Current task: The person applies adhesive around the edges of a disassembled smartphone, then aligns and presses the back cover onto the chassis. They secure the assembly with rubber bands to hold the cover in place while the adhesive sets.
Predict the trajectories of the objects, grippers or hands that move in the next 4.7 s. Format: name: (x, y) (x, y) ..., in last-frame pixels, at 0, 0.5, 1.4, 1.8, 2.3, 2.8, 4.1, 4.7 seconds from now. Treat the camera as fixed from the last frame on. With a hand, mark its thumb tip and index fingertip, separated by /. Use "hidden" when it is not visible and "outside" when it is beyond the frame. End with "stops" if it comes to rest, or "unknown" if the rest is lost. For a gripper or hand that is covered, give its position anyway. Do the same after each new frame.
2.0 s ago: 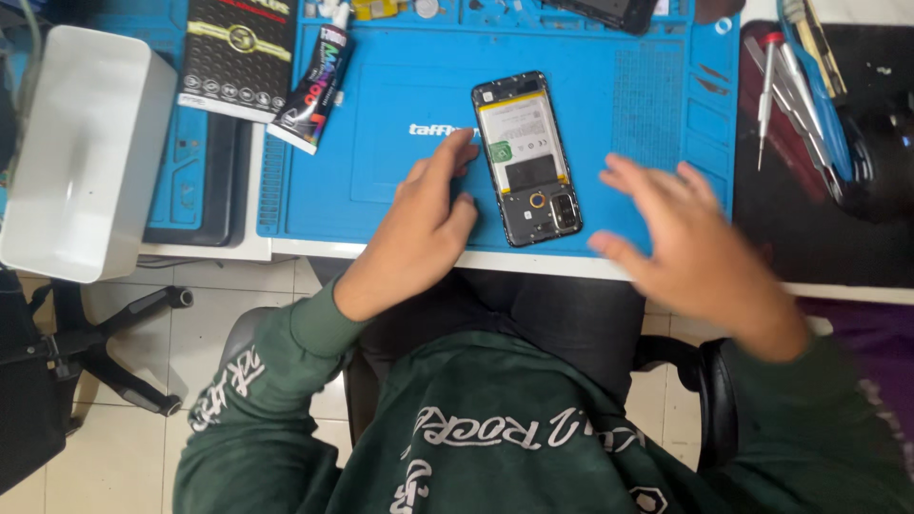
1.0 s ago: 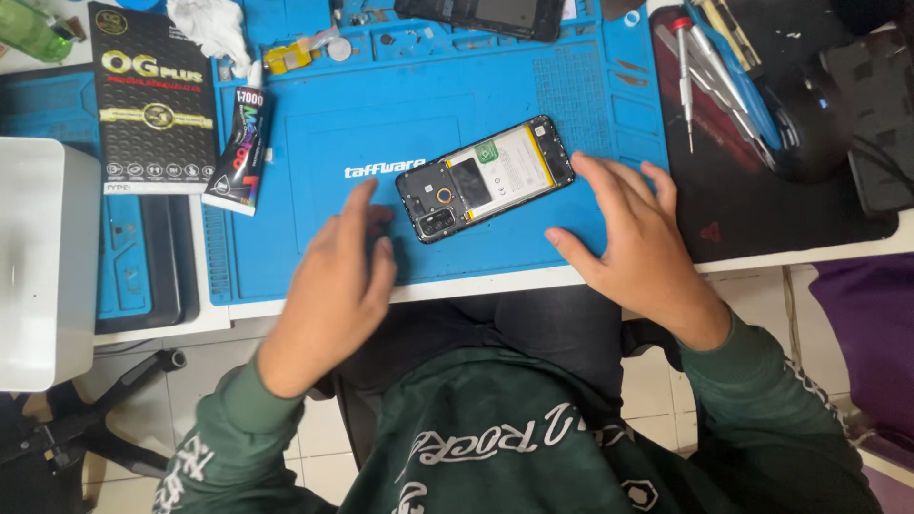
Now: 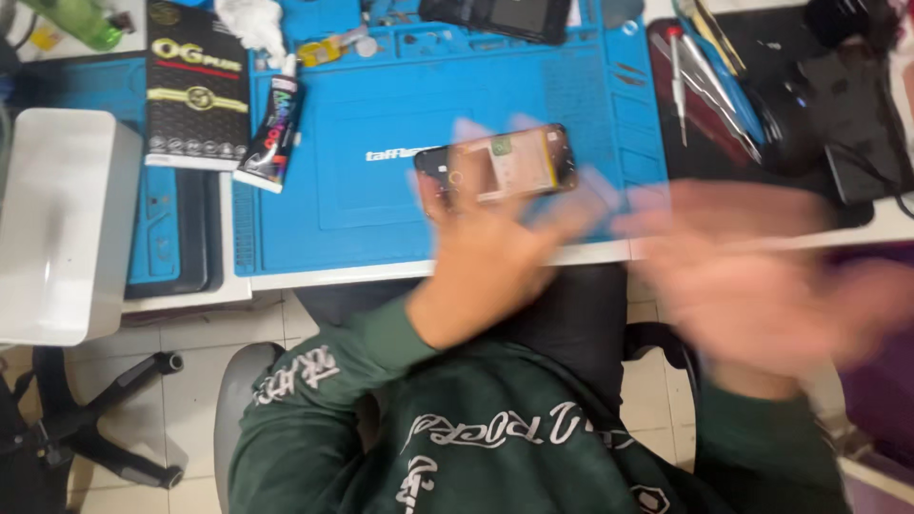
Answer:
black phone back cover: (496, 16) (496, 16) (496, 16) (496, 16) (496, 16) (496, 16) hidden (408, 83)
left hand: (544, 225)/(591, 183) (526, 192)/(568, 170) (449, 140)/(479, 114) (439, 157)/(462, 126) (435, 171)/(454, 138) (399, 184)/(413, 155) (436, 209)/(410, 104) (362, 106)/(342, 63)
right hand: (715, 253)/(713, 231) outside unknown

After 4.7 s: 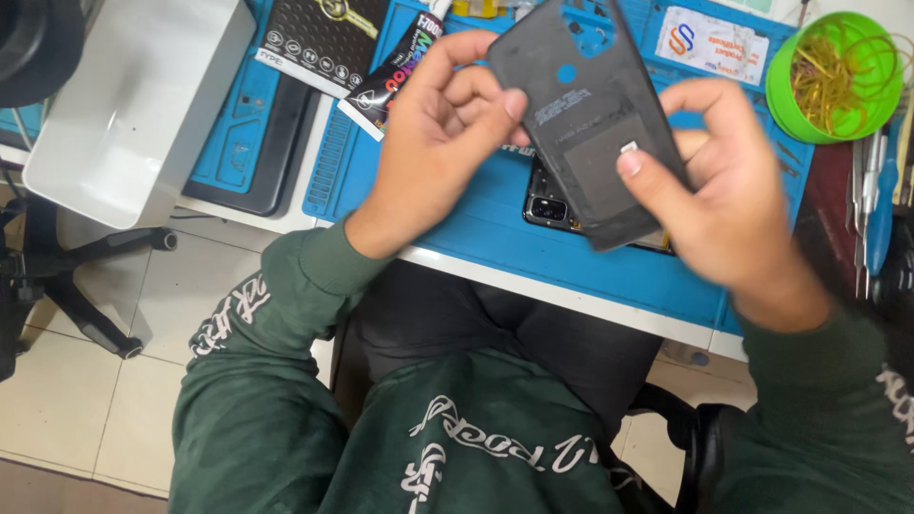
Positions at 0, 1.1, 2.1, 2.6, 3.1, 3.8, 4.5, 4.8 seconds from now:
black phone back cover: (593, 117) (555, 187) (561, 185) (589, 181) (562, 206) (704, 171) (596, 197) (559, 227)
left hand: (514, 109)/(510, 52) (497, 163)/(489, 150) (504, 163)/(489, 169) (505, 192)/(511, 169) (496, 179)/(506, 137) (524, 202)/(536, 142) (413, 67)/(313, 2) (507, 170)/(504, 98)
right hand: (627, 163)/(648, 113) (502, 239)/(540, 170) (511, 244)/(554, 177) (538, 234)/(597, 164) (519, 263)/(574, 182) (631, 225)/(729, 163) (560, 258)/(609, 167) (541, 280)/(570, 186)

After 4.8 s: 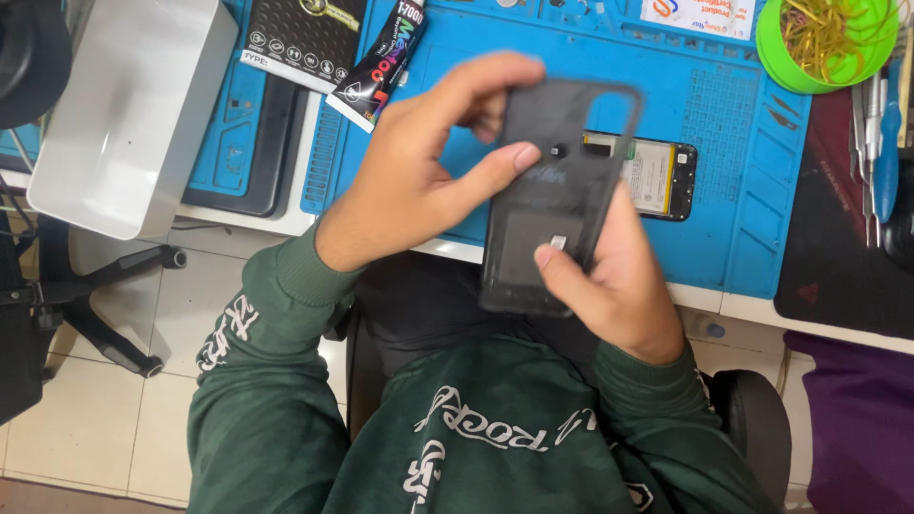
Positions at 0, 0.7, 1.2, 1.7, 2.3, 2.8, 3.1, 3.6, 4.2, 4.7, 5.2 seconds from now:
black phone back cover: (557, 197) (507, 254) (512, 255) (607, 228) (596, 235) (589, 247) (585, 245) (593, 237) (571, 249) (551, 256) (562, 254)
left hand: (500, 142)/(491, 69) (497, 151)/(498, 111) (520, 203)/(524, 165) (354, 44)/(348, 16) (495, 170)/(504, 142) (472, 192)/(493, 158) (470, 180)/(492, 146) (491, 170)/(483, 139) (527, 200)/(542, 157) (527, 216)/(548, 167) (528, 207)/(539, 145)
right hand: (544, 253)/(566, 156) (545, 297)/(512, 237) (557, 281)/(544, 240) (672, 226)/(680, 200) (658, 230)/(666, 207) (645, 234)/(647, 209) (640, 232)/(641, 201) (648, 227)/(653, 204) (623, 235)/(623, 205) (601, 236)/(600, 207) (613, 231)/(619, 171)

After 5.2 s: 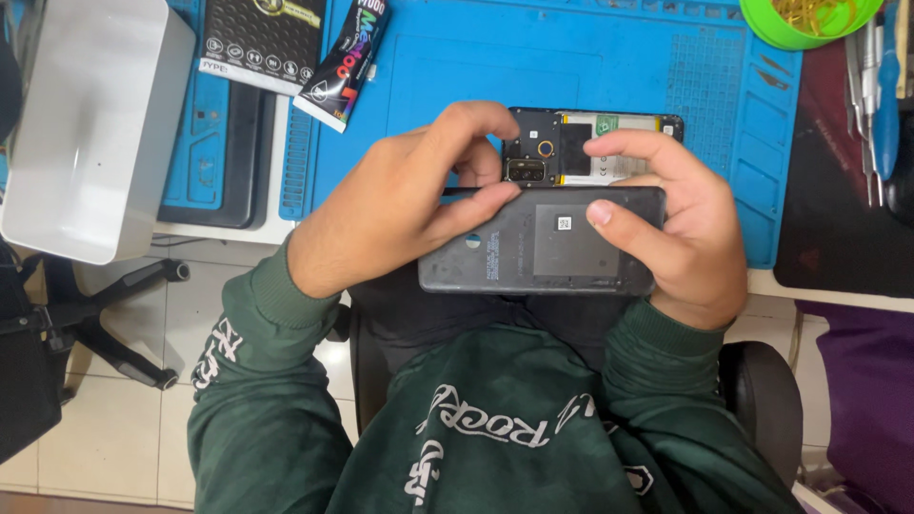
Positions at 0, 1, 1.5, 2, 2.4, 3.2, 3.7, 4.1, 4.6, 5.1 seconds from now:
black phone back cover: (543, 240) (501, 263) (505, 264) (499, 258) (499, 261) (489, 247) (557, 73) outside (428, 2) (537, 74)
left hand: (503, 194)/(506, 128) (531, 249)/(526, 219) (524, 244)/(537, 217) (518, 238)/(530, 217) (521, 245)/(531, 221) (464, 197)/(471, 179) (467, 148)/(472, 48) (378, 71)/(367, 96) (409, 88)/(408, 69) (487, 146)/(496, 114)
right hand: (596, 212)/(598, 149) (538, 210)/(533, 201) (541, 211)/(534, 202) (534, 213)/(522, 203) (536, 215)/(524, 206) (550, 218)/(538, 199) (647, 163)/(653, 111) (540, 198)/(542, 155) (515, 311)/(508, 274) (691, 393)/(658, 333)

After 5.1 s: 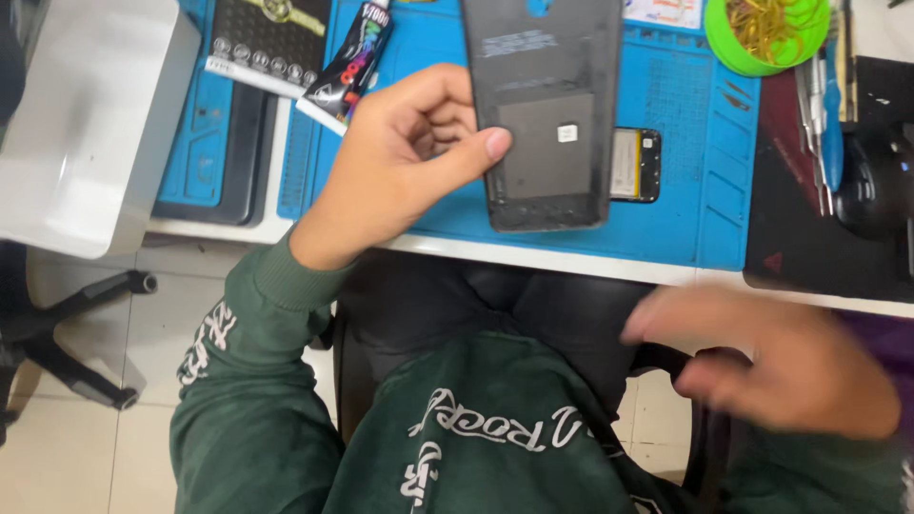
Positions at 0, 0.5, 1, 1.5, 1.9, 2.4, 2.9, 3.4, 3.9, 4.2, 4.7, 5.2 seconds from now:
black phone back cover: (543, 86) (608, 83) (726, 79) (664, 71) (617, 146) (620, 133) (619, 135) (615, 138) (613, 142) (610, 144) (601, 152) (601, 153)
left hand: (497, 148)/(504, 120) (524, 165)/(526, 144) (498, 179)/(507, 110) (500, 150)/(514, 122) (497, 159)/(483, 153) (476, 156)/(504, 116) (473, 155)/(494, 114) (477, 162)/(492, 124) (476, 168)/(490, 129) (466, 174)/(487, 132) (462, 194)/(478, 141) (462, 170)/(470, 133)
right hand: (676, 377)/(645, 324) (616, 152)/(621, 105) (729, 132)/(777, 67) (623, 150)/(662, 96) (551, 209)/(562, 153) (553, 194)/(560, 161) (556, 194)/(563, 157) (550, 196)/(552, 170) (546, 203)/(545, 176) (544, 205)/(542, 179) (537, 211)/(535, 187) (528, 212)/(527, 191)

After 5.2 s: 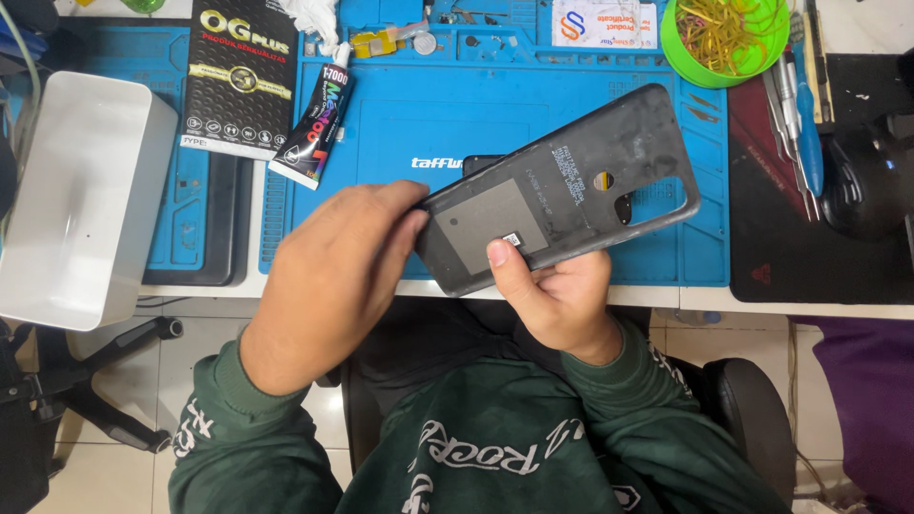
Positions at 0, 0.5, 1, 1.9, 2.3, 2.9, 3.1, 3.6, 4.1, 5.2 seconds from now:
black phone back cover: (557, 190) (551, 188) (575, 169) (563, 175) (564, 178) (562, 178) (562, 176) (564, 184) (762, 145) (642, 82)
left hand: (418, 222)/(417, 189) (405, 220)/(406, 190) (388, 177)/(381, 172) (420, 201)/(415, 182) (418, 199)/(414, 185) (423, 202)/(415, 185) (411, 198)/(413, 178) (423, 218)/(424, 194) (492, 394)/(516, 391) (388, 274)/(386, 252)
right hand: (497, 250)/(494, 229) (495, 251)/(492, 228) (522, 233)/(524, 206) (509, 238)/(509, 202) (508, 239)/(506, 207) (507, 240)/(506, 210) (506, 240)/(505, 210) (499, 230)/(511, 149) (708, 232)/(689, 104) (623, 150)/(650, 54)

